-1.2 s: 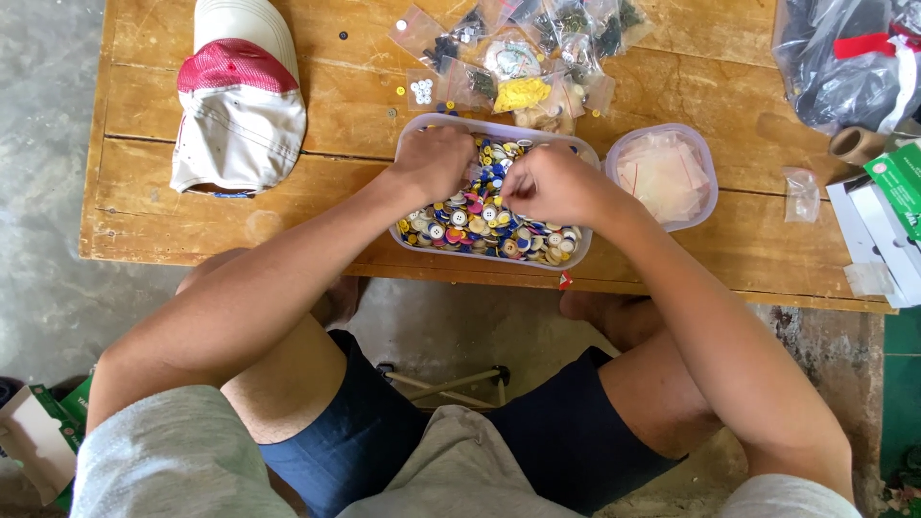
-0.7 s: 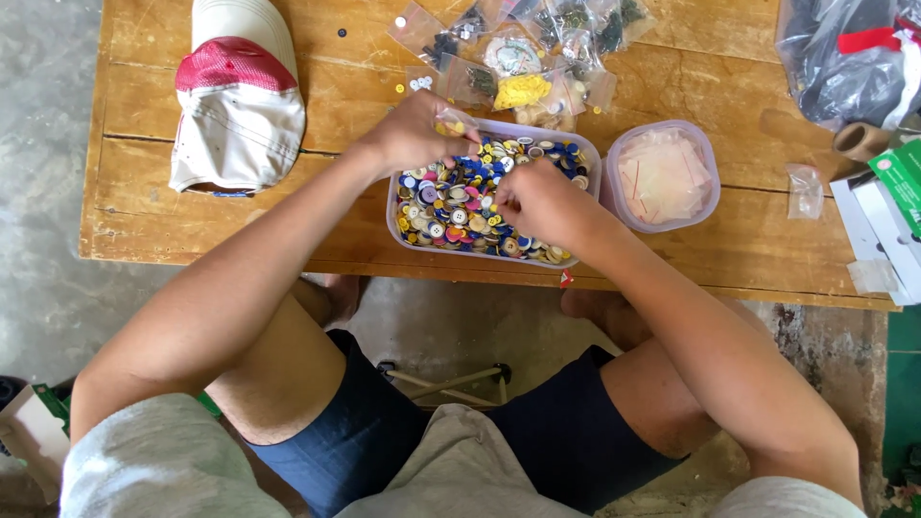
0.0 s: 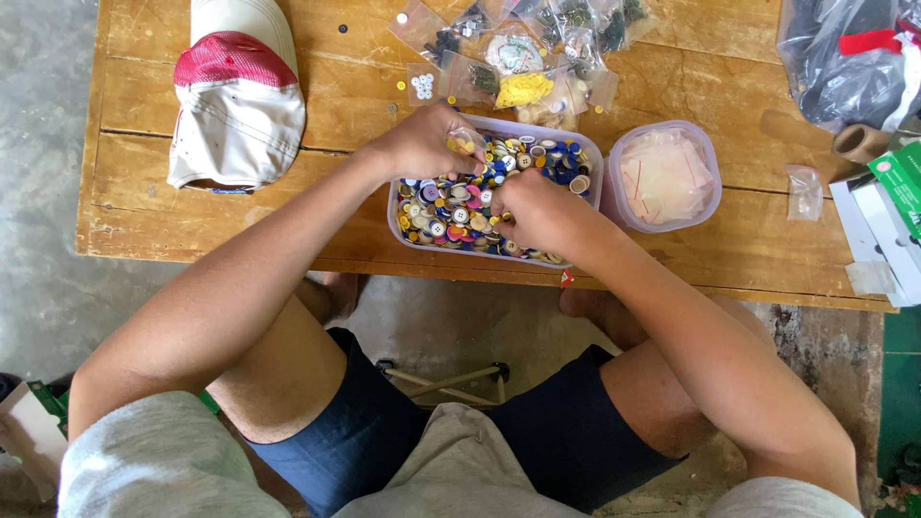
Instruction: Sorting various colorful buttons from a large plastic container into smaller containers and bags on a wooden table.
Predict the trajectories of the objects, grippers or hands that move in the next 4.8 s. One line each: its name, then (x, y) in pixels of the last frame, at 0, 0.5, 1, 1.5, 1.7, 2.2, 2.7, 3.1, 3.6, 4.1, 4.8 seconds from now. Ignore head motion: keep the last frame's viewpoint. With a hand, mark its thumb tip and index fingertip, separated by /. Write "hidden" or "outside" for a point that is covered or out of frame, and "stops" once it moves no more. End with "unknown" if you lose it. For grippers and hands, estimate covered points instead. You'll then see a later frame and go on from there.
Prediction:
small clear zip bag of yellow buttons: (462, 141) (465, 152) (467, 133) (469, 122) (472, 124) (477, 120) (471, 112) (471, 128) (492, 156) (495, 142) (497, 146)
pinch of small yellow buttons: hidden hidden (506, 148) (505, 140) (505, 142) (517, 135) (513, 134) (526, 120) (502, 146) hidden hidden
left hand: (480, 168)/(486, 161) (483, 178)/(491, 168) (498, 154)/(501, 146) (502, 142)/(506, 133) (504, 144)/(509, 135) (511, 141)/(515, 127) (508, 130)/(512, 121) (495, 145)/(484, 143) (521, 176)/(516, 163) (513, 170)/(506, 139) (519, 128)/(509, 129)
right hand: (501, 230)/(498, 221) (498, 224)/(503, 220) (506, 163)/(504, 147) (508, 150)/(502, 137) (505, 155)/(499, 137) (520, 132)/(505, 117) (518, 133)/(505, 122) (534, 125)/(522, 104) (516, 148)/(491, 132) (494, 145)/(491, 133) (512, 127)/(526, 98)

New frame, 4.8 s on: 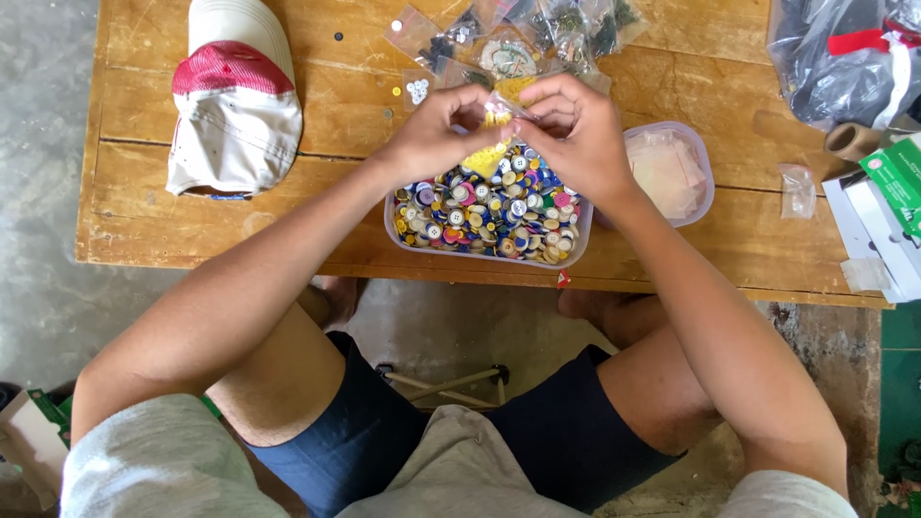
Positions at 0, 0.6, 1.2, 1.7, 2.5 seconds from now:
small clear zip bag of yellow buttons: (489, 148) (554, 68) (492, 79) (518, 98) (514, 98)
left hand: (511, 130)/(502, 132) (484, 88)/(492, 81) (476, 112)/(467, 61) (501, 149)/(498, 130) (488, 194)/(476, 195)
right hand: (504, 129)/(517, 100) (576, 64)/(571, 61) (514, 87)/(508, 80) (549, 97)/(549, 112) (642, 171)/(641, 173)

